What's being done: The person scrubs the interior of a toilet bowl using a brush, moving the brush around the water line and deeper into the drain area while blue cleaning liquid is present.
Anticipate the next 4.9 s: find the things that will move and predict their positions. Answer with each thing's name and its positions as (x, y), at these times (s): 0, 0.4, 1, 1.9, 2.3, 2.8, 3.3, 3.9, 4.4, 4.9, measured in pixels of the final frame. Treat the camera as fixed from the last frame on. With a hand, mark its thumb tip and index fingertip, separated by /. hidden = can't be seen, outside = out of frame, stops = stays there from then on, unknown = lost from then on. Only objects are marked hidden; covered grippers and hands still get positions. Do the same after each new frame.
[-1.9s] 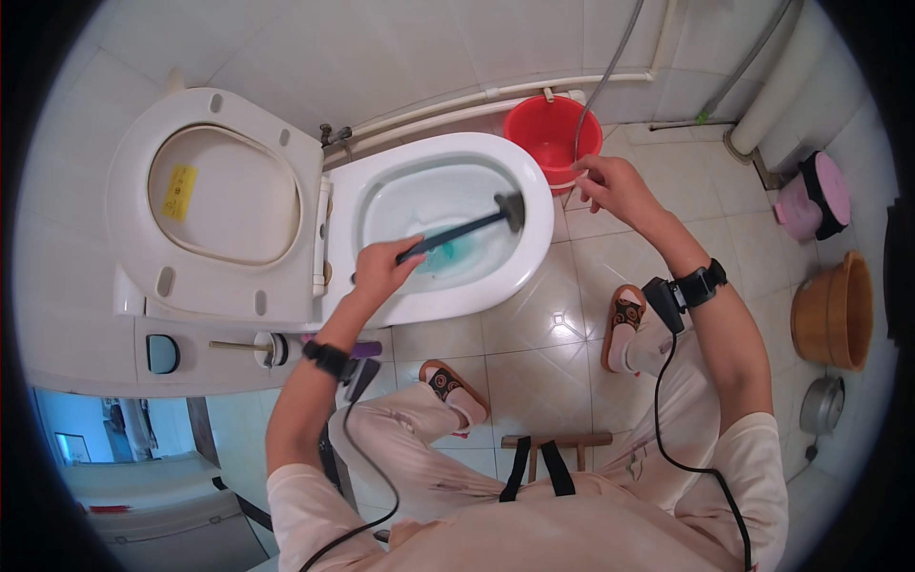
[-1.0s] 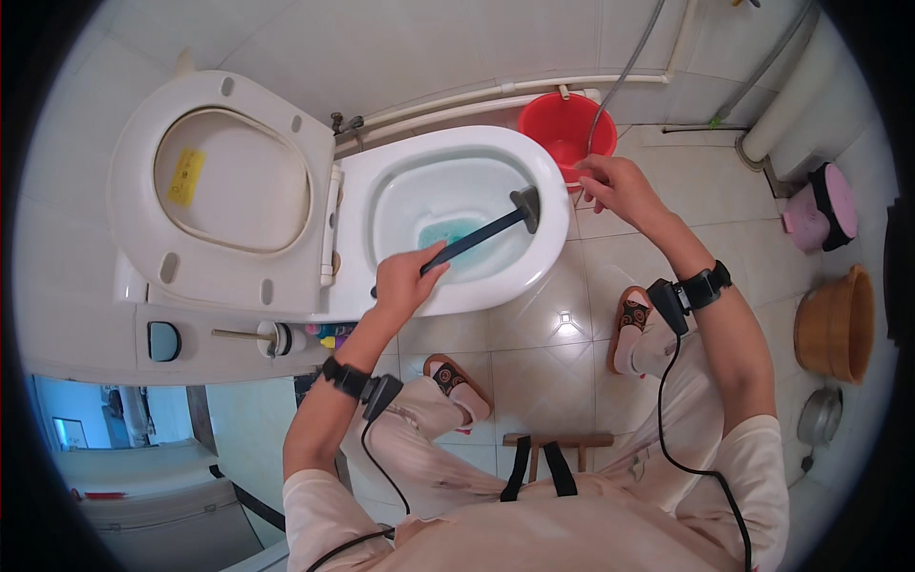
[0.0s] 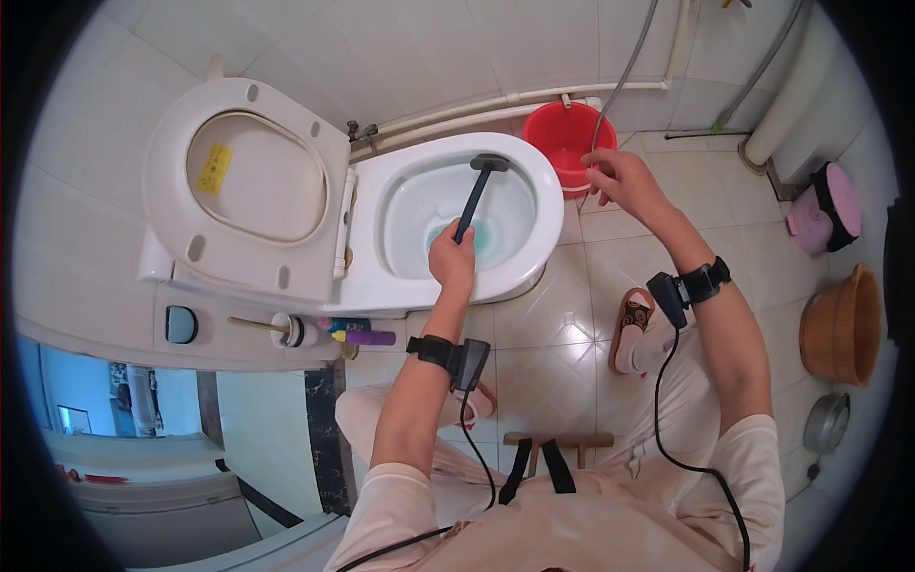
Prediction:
dark long-handled toilet brush: (472, 204) (430, 208) (494, 220) (472, 210) (506, 200) (471, 188) (488, 190) (472, 184) (495, 176) (490, 186)
left hand: (470, 230)/(457, 222) (425, 230)/(418, 230) (491, 229)/(488, 241) (474, 212)/(486, 213) (528, 210)/(538, 214) (392, 222)/(398, 215) (362, 225)/(370, 215) (388, 208)/(391, 202) stops
right hand: (590, 175)/(586, 167) (593, 175)/(588, 167) (624, 190)/(619, 178) (541, 234)/(537, 219) (526, 233)/(524, 215) (505, 203)/(494, 189) (527, 210)/(514, 191) (505, 199)/(498, 180) (524, 192)/(524, 177) (517, 205)/(515, 190)

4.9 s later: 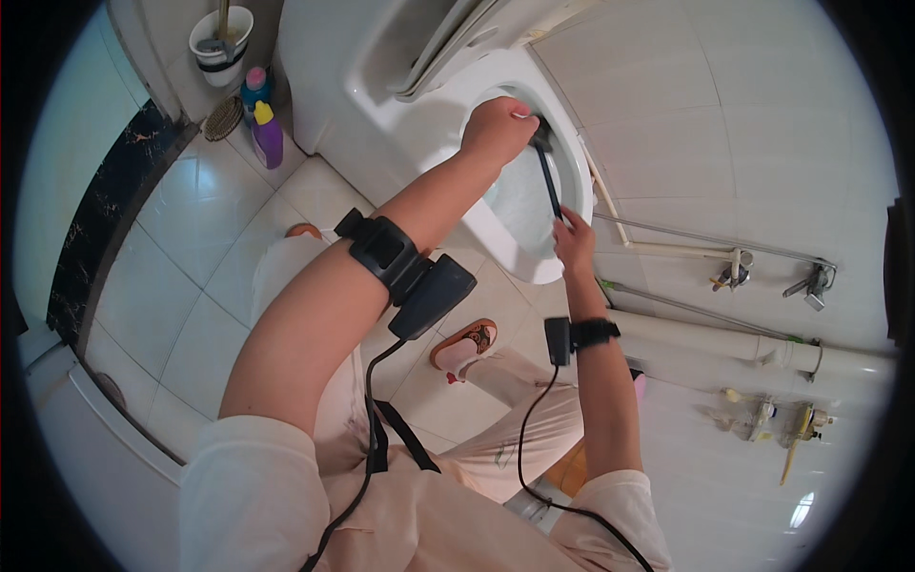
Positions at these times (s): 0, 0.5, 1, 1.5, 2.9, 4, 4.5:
dark long-handled toilet brush: (550, 186) (555, 191) (565, 203) (564, 224) (572, 215) (547, 165) (545, 168)
left hand: (528, 124)/(521, 118) (523, 133)/(514, 125) (513, 140)/(505, 129) (513, 150)/(505, 137) (530, 152)/(522, 137) (515, 155)/(508, 141) (516, 173)/(511, 160)
right hand: (554, 221)/(558, 209) (564, 233)/(568, 219) (576, 240)/(577, 228) (569, 263)/(572, 251) (574, 257)/(582, 241) (551, 205)/(561, 193) (554, 204)/(558, 188)

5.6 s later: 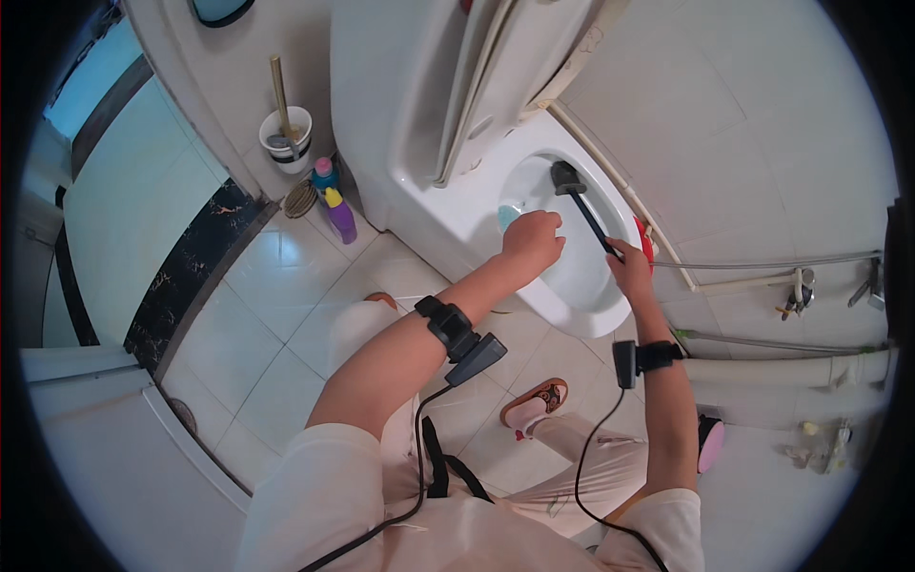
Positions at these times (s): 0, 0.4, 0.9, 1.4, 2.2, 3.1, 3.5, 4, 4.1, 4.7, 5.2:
dark long-handled toilet brush: (590, 219) (622, 294) (612, 245) (601, 223) (616, 262) (587, 221) (568, 206) (574, 206) (604, 227) (634, 282) (628, 274)
left hand: (561, 241)/(556, 229) (554, 238)/(552, 225) (556, 234)/(551, 221) (540, 218)/(534, 206) (543, 219)/(537, 207) (525, 190)/(519, 181) (517, 188)/(512, 179) (525, 193)/(517, 183) (530, 194)/(522, 184) (540, 209)/(533, 201) (538, 213)/(531, 204)
right hand: (609, 258)/(608, 240) (649, 326)/(642, 310) (641, 282)/(633, 264) (627, 258)/(622, 245) (645, 275)/(636, 269) (617, 252)/(613, 244) (600, 234)/(596, 225) (602, 237)/(602, 231) (632, 256)/(632, 252) (664, 300)/(657, 294) (655, 295)/(647, 286)

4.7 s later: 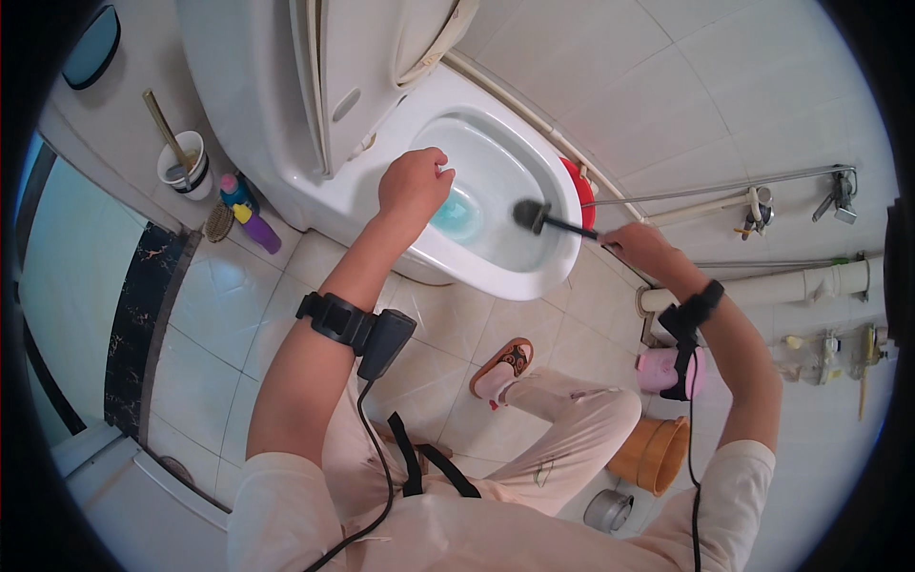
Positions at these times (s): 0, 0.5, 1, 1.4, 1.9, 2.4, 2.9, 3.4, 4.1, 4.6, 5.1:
dark long-handled toilet brush: (572, 229) (564, 222) (543, 204) (540, 189) (553, 187) (524, 163) (509, 165) (489, 162) (474, 178) (456, 215) (463, 189)
left hand: (448, 175)/(440, 167) (448, 179)/(440, 170) (448, 183)/(440, 173) (454, 186)/(444, 176) (449, 189)/(441, 177) (455, 209)/(447, 196) (445, 202)/(437, 189) (413, 147)/(409, 144) (422, 140)/(419, 139) (412, 140)/(410, 138) (424, 145)/(420, 143)
right hand: (608, 243)/(599, 237) (597, 239)/(587, 231) (584, 224)/(576, 216) (583, 215)/(573, 211) (599, 214)/(591, 206) (568, 200)/(556, 181) (545, 205)/(534, 187) (513, 192)/(503, 178) (486, 210)/(474, 193) (475, 236)/(462, 220) (470, 225)/(458, 202)

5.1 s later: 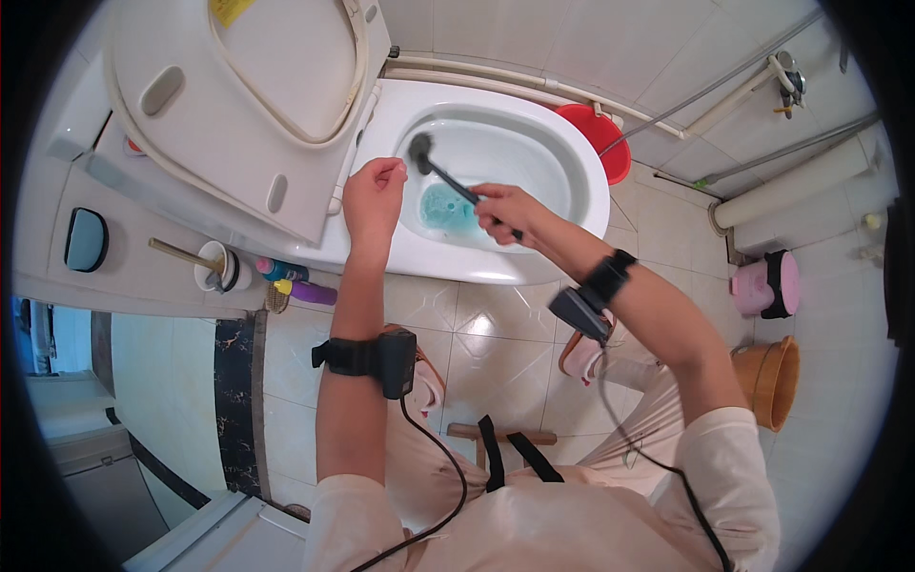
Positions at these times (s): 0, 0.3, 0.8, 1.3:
dark long-handled toilet brush: (459, 189) (466, 241) stops
left hand: (399, 167)/(398, 165) (379, 173)/(379, 170) (386, 169)/(385, 167) (388, 168)/(387, 166)
right hand: (478, 223)/(463, 203) (500, 267)/(473, 244) (504, 263)/(476, 245) (512, 265)/(482, 246)

